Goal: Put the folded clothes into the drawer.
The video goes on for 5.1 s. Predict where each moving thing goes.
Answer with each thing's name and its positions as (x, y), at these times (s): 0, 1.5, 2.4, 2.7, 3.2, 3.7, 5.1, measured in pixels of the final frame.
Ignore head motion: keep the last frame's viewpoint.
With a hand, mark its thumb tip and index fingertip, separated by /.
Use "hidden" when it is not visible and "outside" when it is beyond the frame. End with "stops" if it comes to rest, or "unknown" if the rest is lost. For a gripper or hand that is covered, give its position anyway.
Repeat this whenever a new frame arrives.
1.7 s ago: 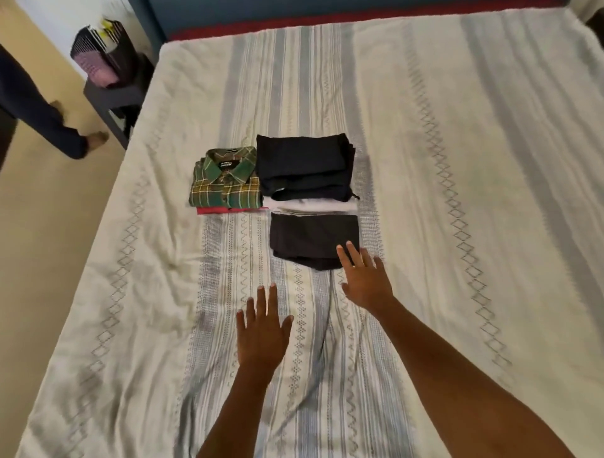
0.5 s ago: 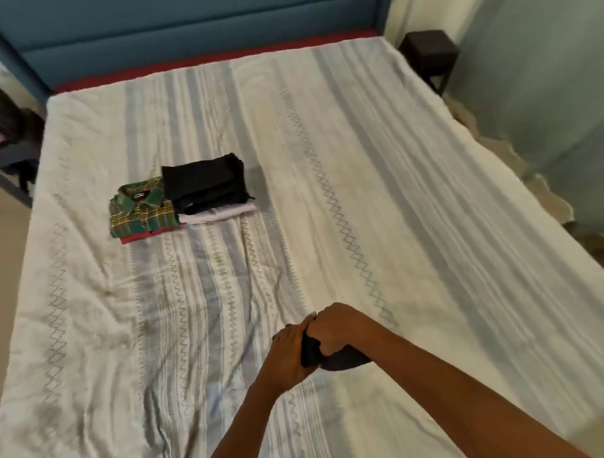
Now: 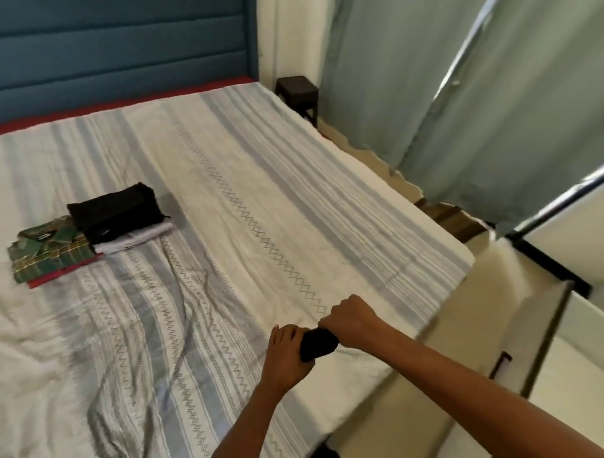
small folded black garment: (318, 344) outside (557, 424) (545, 419) stops
left hand: (312, 363)/(309, 335) (603, 438)/outside (562, 406)/(561, 406) (531, 397)/(559, 412) (584, 422)/(590, 418) outside (125, 345)/(100, 329)
right hand: (336, 327)/(335, 327) outside (538, 426)/(526, 430) (519, 423)/(541, 432) (552, 442)/(570, 457) outside (186, 327)/(202, 320)

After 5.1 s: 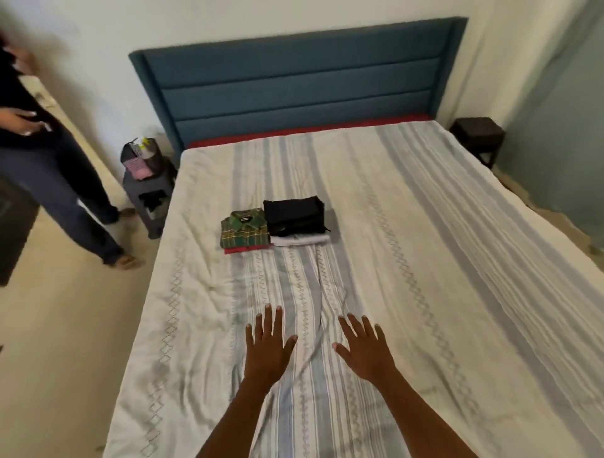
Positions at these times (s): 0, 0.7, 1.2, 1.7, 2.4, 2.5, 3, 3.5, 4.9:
folded green plaid and red shirts: (244, 231) (244, 231) (244, 231) (242, 238) (279, 348) (289, 373) outside hidden hidden
left hand: (294, 333)/(277, 310) (258, 276)/(243, 267) (252, 278)/(238, 275) (252, 277)/(235, 270) (270, 391)/(262, 367) (276, 425)/(273, 391) outside/(397, 455) outside outside
right hand: (338, 340)/(347, 339) (280, 281)/(280, 265) (260, 243)/(257, 226) (259, 246)/(254, 235) (300, 375)/(292, 356) (310, 403)/(301, 379) outside unknown

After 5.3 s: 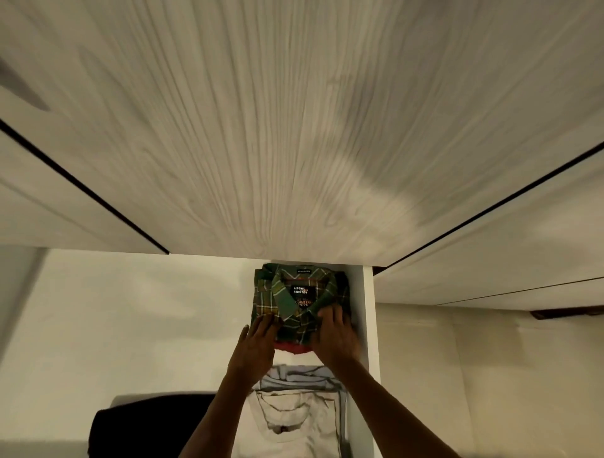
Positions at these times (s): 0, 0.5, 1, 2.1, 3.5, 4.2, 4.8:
left hand: (266, 360)/(277, 330) (275, 355)/(264, 323) outside unknown
right hand: (309, 336)/(320, 311) (304, 344)/(309, 308) (328, 447)/(301, 400) unknown

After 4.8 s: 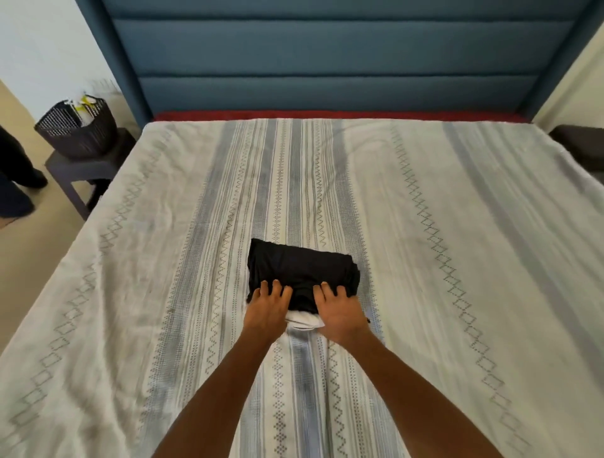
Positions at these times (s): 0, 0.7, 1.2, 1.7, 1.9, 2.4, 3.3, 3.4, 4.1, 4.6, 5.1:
stack of folded black and white clothes: (303, 281) outside hidden hidden hidden hidden hidden hidden hidden hidden hidden
left hand: (283, 320)/(284, 287) outside unknown
right hand: (316, 332)/(318, 286) outside unknown

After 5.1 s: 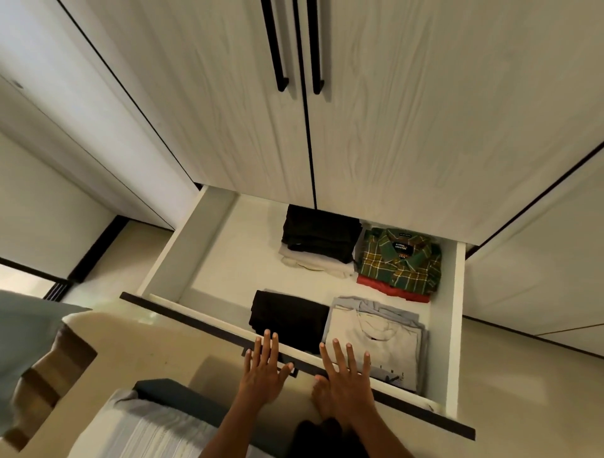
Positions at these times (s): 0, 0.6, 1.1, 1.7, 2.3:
white wardrobe drawer: (307, 293) (312, 263) (316, 245) (319, 241) (321, 233)
left hand: (289, 362)/(273, 334) (311, 304)/(301, 275) (290, 274)/(289, 250) (300, 251)/(296, 220) (301, 231)/(294, 208)
right hand: (315, 382)/(327, 361) (339, 304)/(355, 292) (313, 278)/(332, 264) (323, 244)/(343, 236) (319, 237)/(342, 222)

